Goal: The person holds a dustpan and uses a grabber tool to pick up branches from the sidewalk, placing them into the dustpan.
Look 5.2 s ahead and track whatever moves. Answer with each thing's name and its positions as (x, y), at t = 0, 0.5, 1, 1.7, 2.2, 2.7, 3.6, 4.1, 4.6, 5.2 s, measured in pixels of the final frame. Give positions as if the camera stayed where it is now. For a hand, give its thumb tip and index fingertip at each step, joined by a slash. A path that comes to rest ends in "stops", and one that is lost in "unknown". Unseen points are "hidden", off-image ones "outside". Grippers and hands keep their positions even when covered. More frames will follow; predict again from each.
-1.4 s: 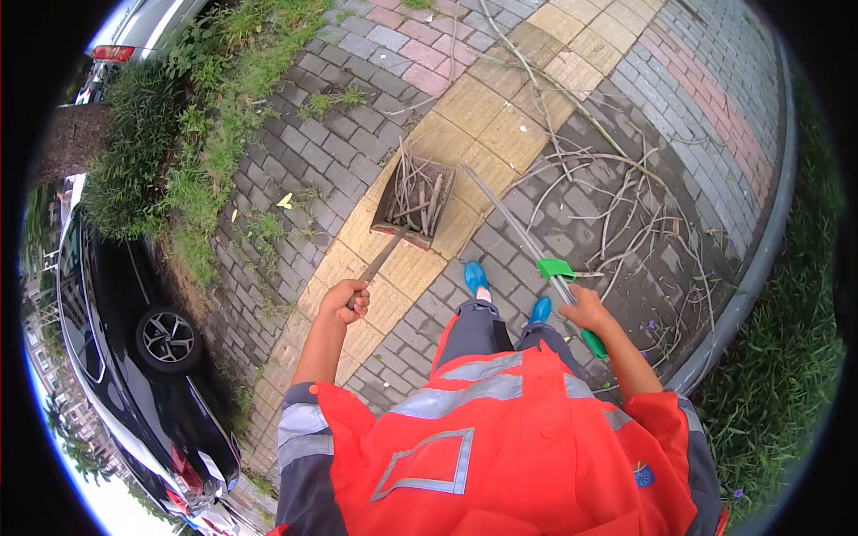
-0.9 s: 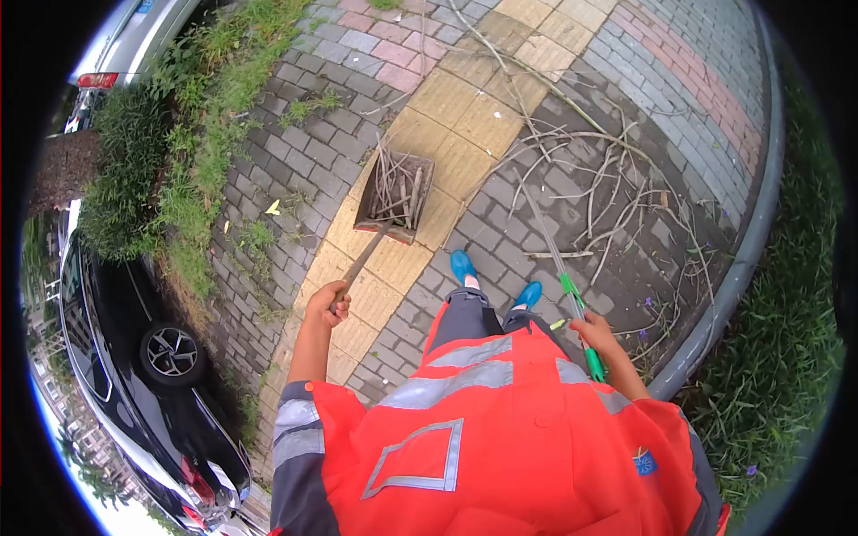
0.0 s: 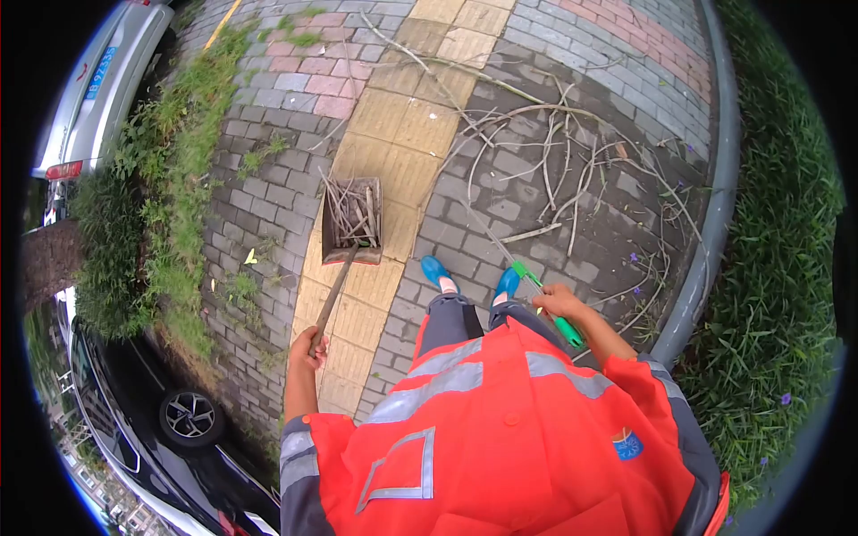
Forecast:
long-handled dustpan with twigs: (351, 222) (358, 228) (368, 227) (385, 224) (338, 229) (301, 222) (265, 70) (268, 16) (266, 19) (249, 38)
metal grabber with green handle: (516, 264) (566, 237) (577, 227) (543, 246) (470, 220) (427, 170) (428, 33) (411, 13) (360, 13) (333, 10)
left hand: (314, 326)/(318, 332) (331, 335)/(335, 340) (344, 337)/(347, 343) (335, 343)/(337, 353) (319, 361)/(318, 368) (310, 334)/(306, 340) (210, 163)/(215, 167) (211, 73)/(212, 76) (228, 65)/(225, 67) (227, 87)/(227, 90)
right hand: (535, 302)/(538, 302) (571, 282)/(570, 287) (580, 274)/(587, 267) (570, 303)/(576, 293) (507, 272)/(516, 265) (471, 221)/(477, 216) (451, 59)/(469, 47) (430, 25)/(438, 18) (368, 15)/(385, 18) (344, 12)/(358, 7)

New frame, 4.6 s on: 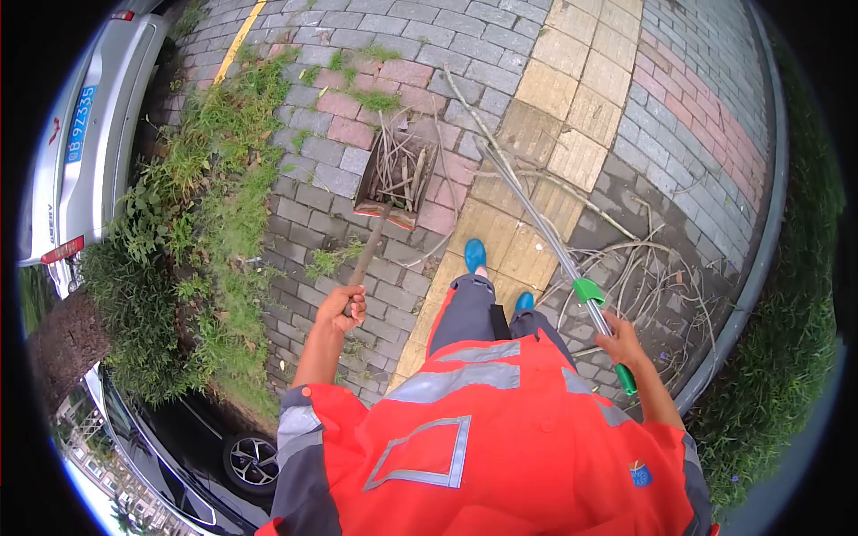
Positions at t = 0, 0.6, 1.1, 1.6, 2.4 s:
long-handled dustpan with twigs: (395, 180) (360, 198) (330, 220) (332, 205) (289, 248)
metal grabber with green handle: (566, 261) (512, 200) (463, 166) (465, 200) (366, 166)
left hand: (362, 286)/(357, 292) (369, 318)/(371, 322) (393, 302)/(390, 309) (376, 289)/(373, 296) (330, 307)/(332, 315)
right hand: (600, 339)/(602, 315) (546, 251)/(553, 223) (491, 201)/(496, 181) (539, 220)/(527, 195) (426, 176)/(416, 158)

